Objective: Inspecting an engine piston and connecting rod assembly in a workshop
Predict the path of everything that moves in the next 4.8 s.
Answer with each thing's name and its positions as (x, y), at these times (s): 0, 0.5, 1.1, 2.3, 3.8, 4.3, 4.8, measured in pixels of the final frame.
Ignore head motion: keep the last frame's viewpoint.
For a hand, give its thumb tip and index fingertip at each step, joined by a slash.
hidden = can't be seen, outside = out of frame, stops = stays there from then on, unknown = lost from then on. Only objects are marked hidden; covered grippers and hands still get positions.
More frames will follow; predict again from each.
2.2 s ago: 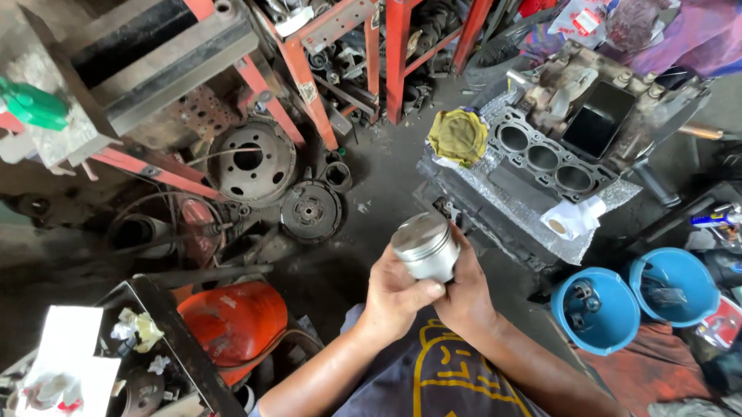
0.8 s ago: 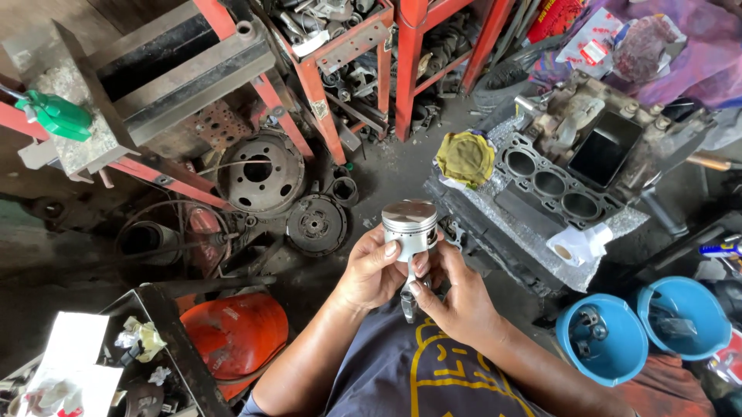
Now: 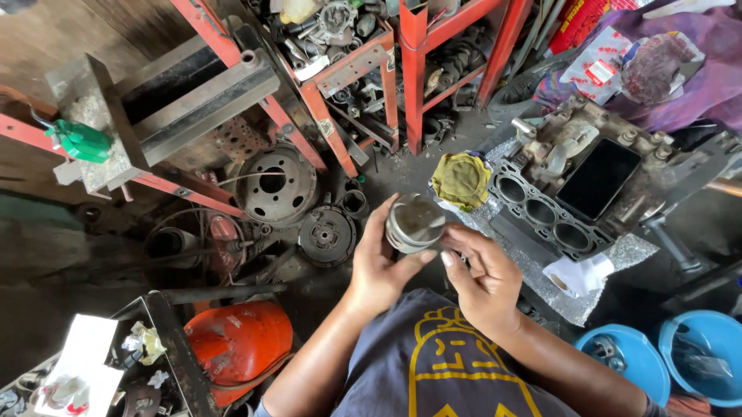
silver piston with connecting rod: (414, 227) (424, 212) (420, 217) (404, 231) (362, 269) (343, 281) (341, 289)
left hand: (430, 254)/(398, 197) (444, 230)/(397, 203) (434, 233)/(400, 230) (421, 250)/(379, 240) (352, 305)/(335, 242) (325, 311)/(329, 248) (317, 325)/(311, 266)
right hand: (445, 258)/(450, 228) (459, 229)/(461, 212) (455, 230)/(457, 217) (438, 243)/(440, 233) (381, 328)/(387, 292) (363, 344)/(352, 319) (373, 343)/(362, 318)

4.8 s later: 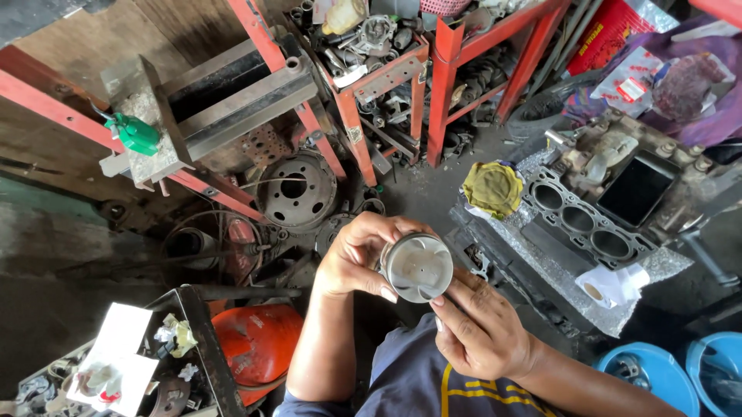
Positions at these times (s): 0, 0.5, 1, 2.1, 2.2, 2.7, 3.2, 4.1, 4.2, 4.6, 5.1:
silver piston with connecting rod: (416, 268) (418, 245) (420, 236) (416, 242) (417, 241) (417, 243) (416, 240) (415, 235) (415, 233) (413, 230) (406, 232)
left hand: (395, 300)/(394, 241) (401, 279)/(393, 221) (398, 244)/(402, 207) (412, 262)/(388, 217) (412, 263)/(389, 218) (412, 267)/(390, 220) (411, 264)/(387, 217) (415, 253)/(388, 213) (416, 253)/(389, 213) (414, 250)/(388, 211) (405, 250)/(381, 210)
right hand: (442, 325)/(434, 298) (443, 309)/(442, 275) (450, 259)/(448, 237) (446, 251)/(449, 248) (446, 251)/(451, 249) (448, 253)/(453, 251) (445, 250)/(451, 228) (443, 238)/(449, 217) (445, 235)/(449, 216) (444, 233)/(447, 214) (438, 233)/(442, 216)

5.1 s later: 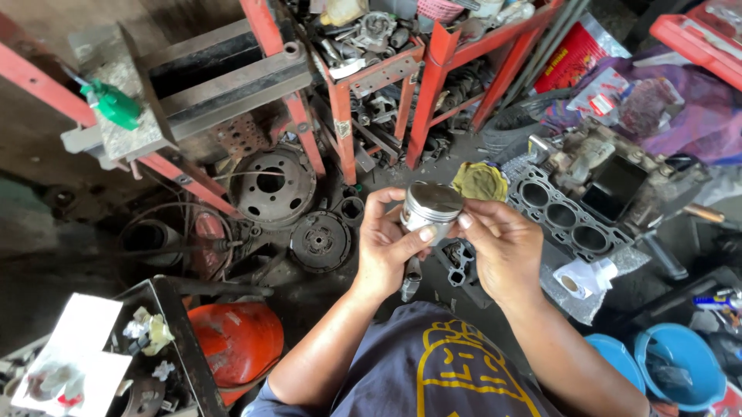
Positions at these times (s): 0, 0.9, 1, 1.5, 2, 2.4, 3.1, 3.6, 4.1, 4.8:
silver piston with connecting rod: (429, 215) (407, 233) (405, 234) (396, 244) (427, 243) (486, 214) (537, 184) (487, 182) (442, 209) (406, 231)
left hand: (431, 232)/(405, 193) (407, 251)/(385, 210) (404, 254)/(382, 212) (377, 260)/(384, 208) (405, 264)/(406, 209) (468, 238)/(456, 189) (546, 200)/(505, 165) (489, 173)/(477, 182) (440, 207)/(461, 226) (410, 247)/(408, 247)
right hand: (460, 218)/(463, 201) (436, 235)/(440, 222) (433, 238)/(437, 224) (426, 282)/(430, 263) (459, 274)/(468, 251) (512, 232)/(531, 207) (576, 205)/(567, 172) (489, 252)/(483, 237) (427, 278)/(444, 250) (463, 383)/(469, 377)

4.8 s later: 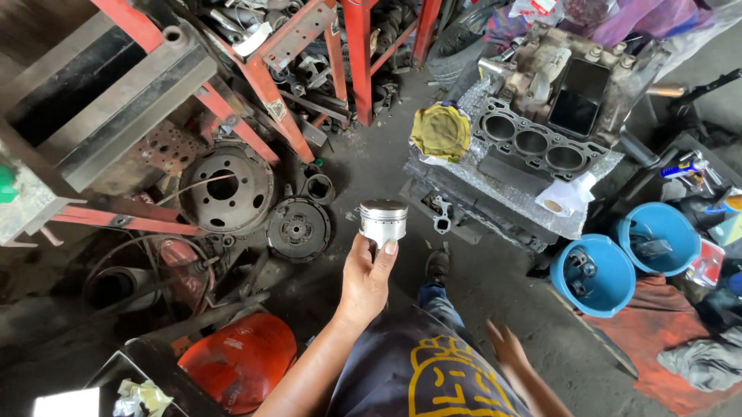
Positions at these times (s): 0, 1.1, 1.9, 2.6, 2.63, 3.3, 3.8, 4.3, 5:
silver piston with connecting rod: (384, 224) (367, 237) (382, 264) (425, 259) (430, 256) (533, 252) (530, 254) (509, 239) (407, 178)
left hand: (393, 243)/(390, 238) (389, 259)/(352, 247) (392, 294)/(380, 248) (432, 284)/(418, 248) (438, 283)/(424, 247) (561, 276)/(524, 237) (561, 275)/(524, 241) (535, 245)/(503, 207) (429, 195)/(406, 168)
right hand: (480, 332)/(484, 323) (470, 314)/(468, 317) (487, 377)/(492, 392) (491, 360)/(496, 345) (493, 359)/(495, 347) (562, 351)/(556, 349) (555, 308)/(552, 304) (562, 318)/(555, 316) (488, 295)/(488, 290)

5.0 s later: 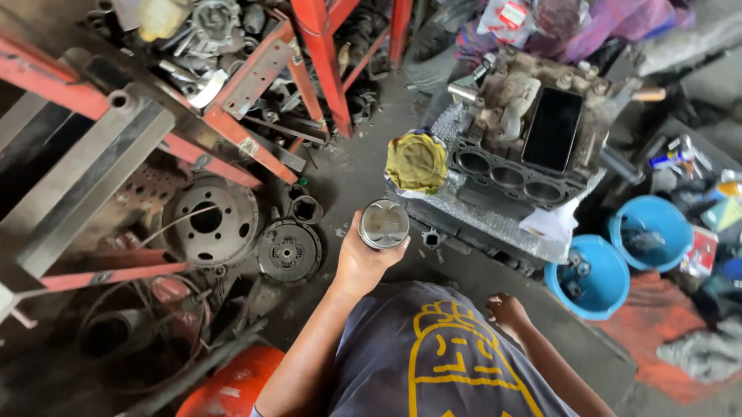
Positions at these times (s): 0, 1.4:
silver piston with connecting rod: (384, 225) (421, 245)
left hand: (408, 242)/(382, 212) (448, 259)/(425, 236)
right hand: (486, 306)/(485, 300) (511, 351)/(509, 343)

